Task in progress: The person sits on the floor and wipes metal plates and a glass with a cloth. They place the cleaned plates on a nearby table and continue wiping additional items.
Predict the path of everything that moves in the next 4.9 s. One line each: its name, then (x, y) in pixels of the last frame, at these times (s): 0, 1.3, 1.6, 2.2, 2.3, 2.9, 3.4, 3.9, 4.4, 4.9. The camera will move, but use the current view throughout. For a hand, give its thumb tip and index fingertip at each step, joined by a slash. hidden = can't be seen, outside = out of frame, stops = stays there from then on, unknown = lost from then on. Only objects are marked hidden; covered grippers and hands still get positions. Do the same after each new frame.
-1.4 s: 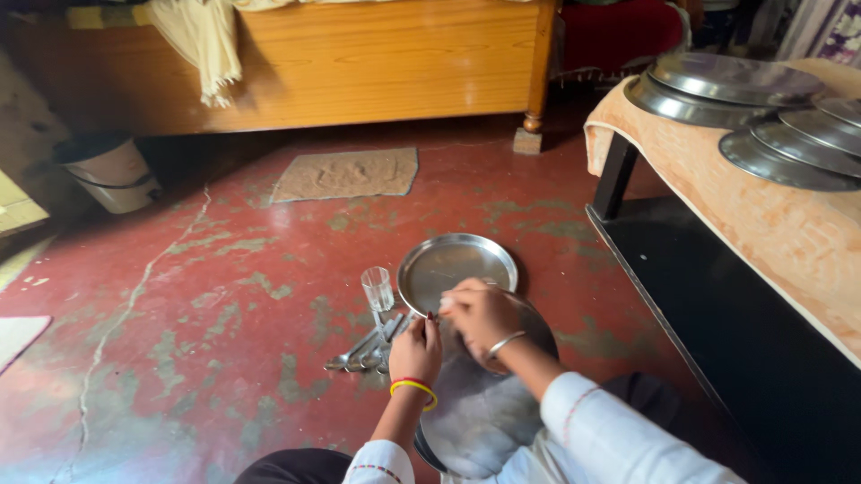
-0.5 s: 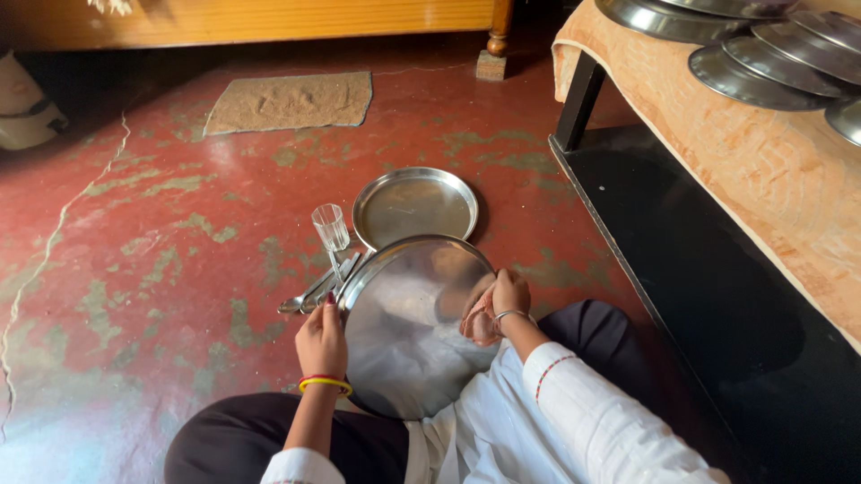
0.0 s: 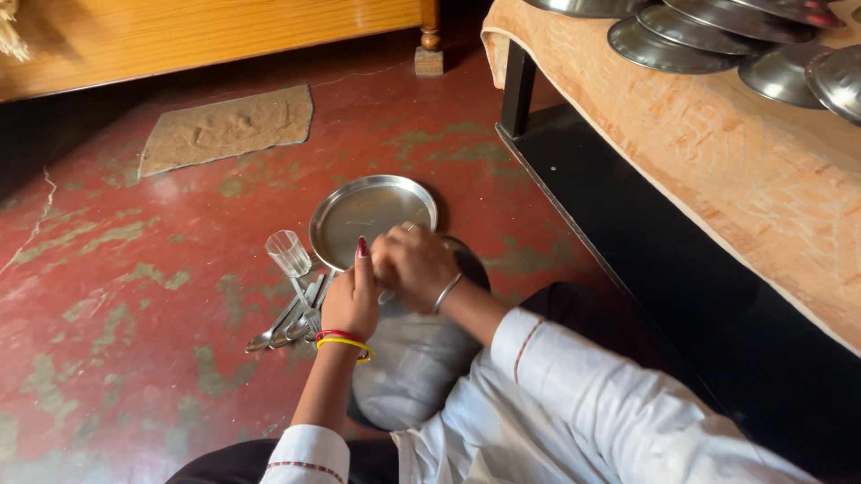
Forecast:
round steel plate: (417, 336) (424, 329) (401, 326) (418, 321) (420, 326) (392, 321) (373, 320) (375, 316) (359, 286) (383, 189)
small orange cloth: hidden (449, 282) (475, 311) (431, 292) (435, 282) (465, 297) (455, 325) (460, 319) (457, 324) (514, 232)
left hand: (359, 254)/(370, 289) (369, 259)/(379, 275) (330, 275)/(343, 295) (381, 233)/(393, 271) (382, 236)/(393, 272) (320, 274)/(334, 298) (275, 303)/(295, 322) (273, 318)/(298, 339) (258, 311)/(269, 299) (265, 222)/(277, 196)
right hand: (382, 258)/(388, 256) (443, 230)/(440, 238) (486, 259)/(476, 270) (394, 241)/(404, 242) (402, 233)/(409, 235) (469, 243)/(462, 254) (462, 288)/(448, 303) (459, 270)/(454, 288) (446, 288)/(451, 287) (514, 184)/(506, 185)

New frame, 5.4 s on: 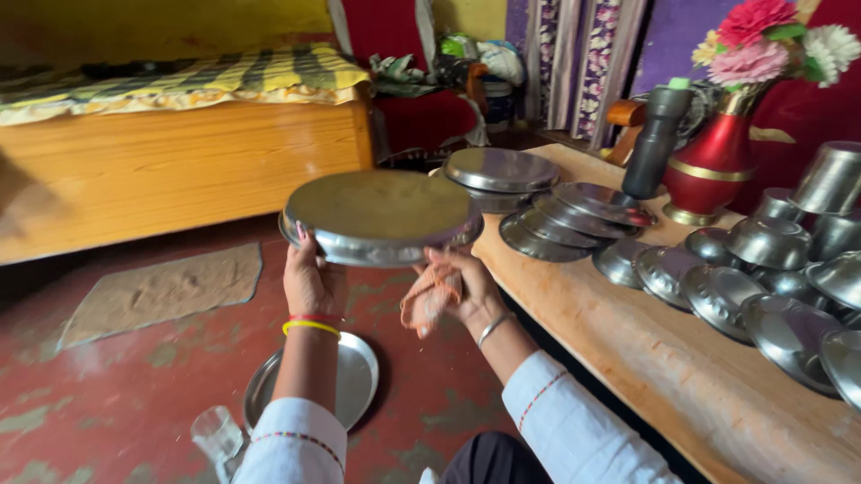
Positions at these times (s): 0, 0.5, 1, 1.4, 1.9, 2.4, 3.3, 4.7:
round steel plate: (382, 215) (515, 128) (545, 148) (543, 159) (536, 165) (537, 163) (528, 162) (533, 154)
small orange cloth: (430, 296) (502, 183) (520, 180) (517, 188) (503, 194) (507, 197) (510, 196) (502, 185)
left hand: (302, 234)/(305, 219) (447, 201)/(437, 192) (478, 227)/(465, 209) (465, 224)/(452, 196) (464, 230)/(450, 206) (462, 234)/(447, 212) (463, 236)/(448, 218) (442, 261)/(426, 243)
right hand: (434, 253)/(436, 240) (520, 155)/(522, 156) (536, 161)/(540, 162) (531, 167)/(533, 167) (523, 171)/(520, 176) (525, 174)/(512, 182) (515, 180)/(503, 183) (493, 198)/(519, 169)

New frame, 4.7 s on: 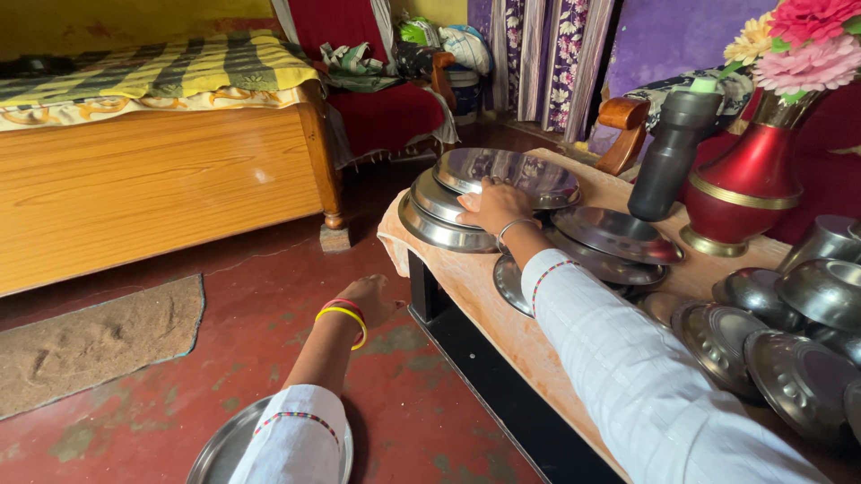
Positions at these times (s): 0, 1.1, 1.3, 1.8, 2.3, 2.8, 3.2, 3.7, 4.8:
round steel plate: (507, 176) (482, 225) (482, 225) (482, 225) (482, 225) (482, 225) hidden hidden hidden
round steel plate: (262, 450) (262, 450) (262, 450) (262, 450) (269, 437) (322, 470) outside outside outside
small orange cloth: (470, 204) (246, 391) (267, 453) outside (343, 456) (300, 467) (309, 479) outside outside
left hand: (402, 305)/(381, 280) outside/(146, 467) outside outside outside outside outside outside outside
right hand: (460, 221)/(488, 183) (239, 413)/(264, 376) (257, 467)/(283, 441) outside outside (308, 481)/(294, 465) (296, 472)/(301, 449) outside outside

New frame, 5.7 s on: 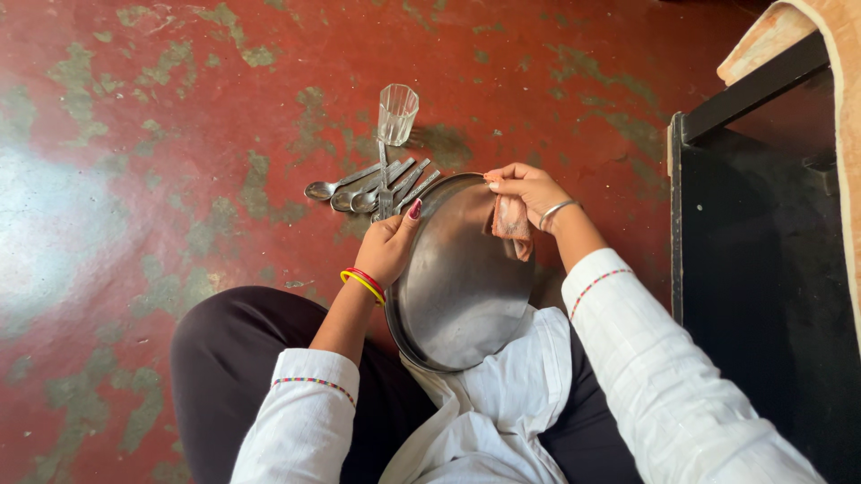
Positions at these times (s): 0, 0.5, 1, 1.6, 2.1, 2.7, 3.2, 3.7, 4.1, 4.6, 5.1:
round steel plate: (461, 272) (460, 274) (459, 275) (458, 275) (458, 274) (464, 272) (467, 273) (467, 273) (468, 264) (496, 288) (459, 277)
small orange cloth: (511, 219) (508, 219) (500, 229) (469, 217) (475, 219) (477, 190) (457, 237) (512, 212) (541, 267) (551, 196) (499, 199)
left hand: (416, 210)/(404, 245) (416, 213)/(406, 247) (413, 212)/(403, 245) (415, 210)/(407, 240) (410, 213)/(403, 244) (399, 212)/(406, 249) (397, 213)/(420, 232) (407, 221)/(402, 253) (401, 226)/(407, 259) (472, 212)/(461, 247) (403, 219)/(397, 258)
right hand: (496, 182)/(494, 176) (488, 180)/(494, 177) (491, 183)/(497, 185) (475, 187)/(474, 178) (484, 200)/(479, 183) (480, 177)/(478, 171) (421, 241)/(414, 217) (522, 192)/(513, 203) (558, 224)/(539, 243) (521, 199)/(529, 203) (505, 198)/(499, 178)

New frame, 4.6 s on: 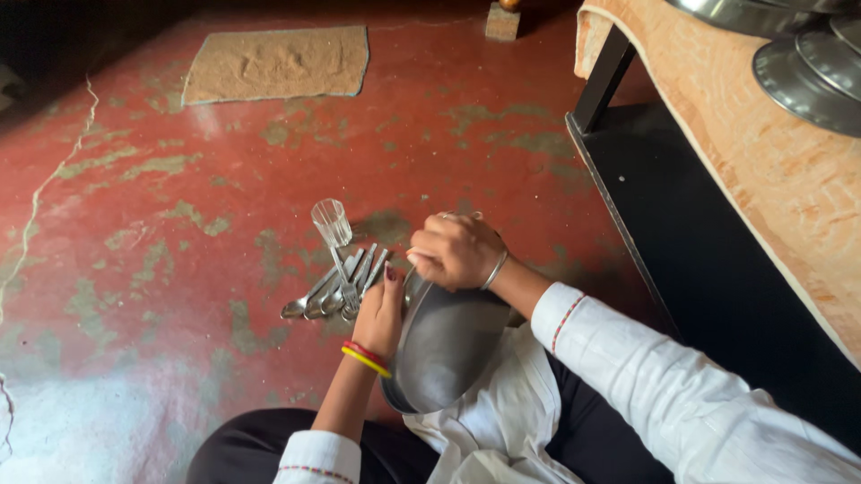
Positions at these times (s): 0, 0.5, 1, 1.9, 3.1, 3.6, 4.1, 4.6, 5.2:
round steel plate: (448, 329) (416, 333) (397, 343) (401, 338) stops
small orange cloth: (444, 235) (409, 254) (374, 268) (429, 262) (401, 262) (396, 258) (382, 289) (387, 358) (393, 365)
left hand: (390, 275)/(400, 306) (336, 305)/(352, 339) (329, 312)/(348, 341) (326, 309)/(336, 343) (330, 309)/(338, 339) (326, 308)/(339, 336) (326, 308)/(339, 335) (319, 309)/(331, 337) (320, 310)/(333, 341)
right hand: (419, 249)/(430, 249) (412, 252)/(402, 238) (376, 267)/(364, 261) (430, 254)/(409, 245) (413, 292)/(392, 253) (405, 283)/(387, 247) (402, 323)/(378, 291) (407, 375)/(383, 341) (406, 379)/(394, 343)

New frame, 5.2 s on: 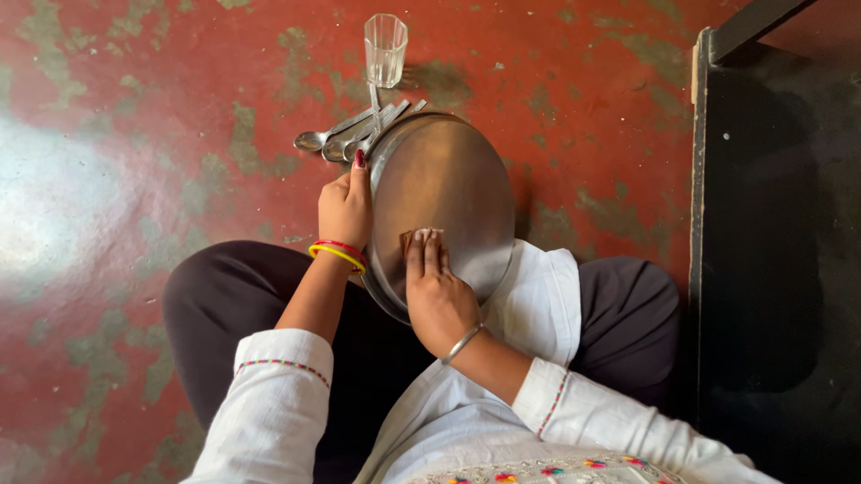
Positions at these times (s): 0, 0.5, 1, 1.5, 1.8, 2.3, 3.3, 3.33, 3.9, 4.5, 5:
round steel plate: (436, 219) (437, 221) (440, 224) (441, 223) (444, 219) (531, 201) (504, 253) (502, 253) (491, 261) (504, 270) (506, 264)
small orange cloth: (420, 245) (473, 212) (442, 145) (508, 214) (442, 246) (601, 154) (606, 211) (605, 213) (562, 220) (479, 211) (508, 264)
left hand: (359, 160)/(362, 199) (357, 164)/(369, 200) (362, 174)/(370, 207) (359, 164)/(375, 194) (369, 162)/(382, 191) (517, 229)/(486, 239) (421, 204)/(399, 191) (413, 196)/(400, 191) (395, 195)/(402, 218) (404, 200)/(410, 212) (405, 200)/(415, 215)
right hand: (429, 263)/(427, 223) (468, 227)/(481, 194) (410, 149)/(405, 126) (502, 216)/(513, 191) (439, 271)/(434, 224) (615, 129)/(600, 115) (599, 203)/(587, 191) (597, 204)/(585, 193) (578, 203)/(600, 186) (461, 215)/(457, 203) (487, 275)/(501, 236)

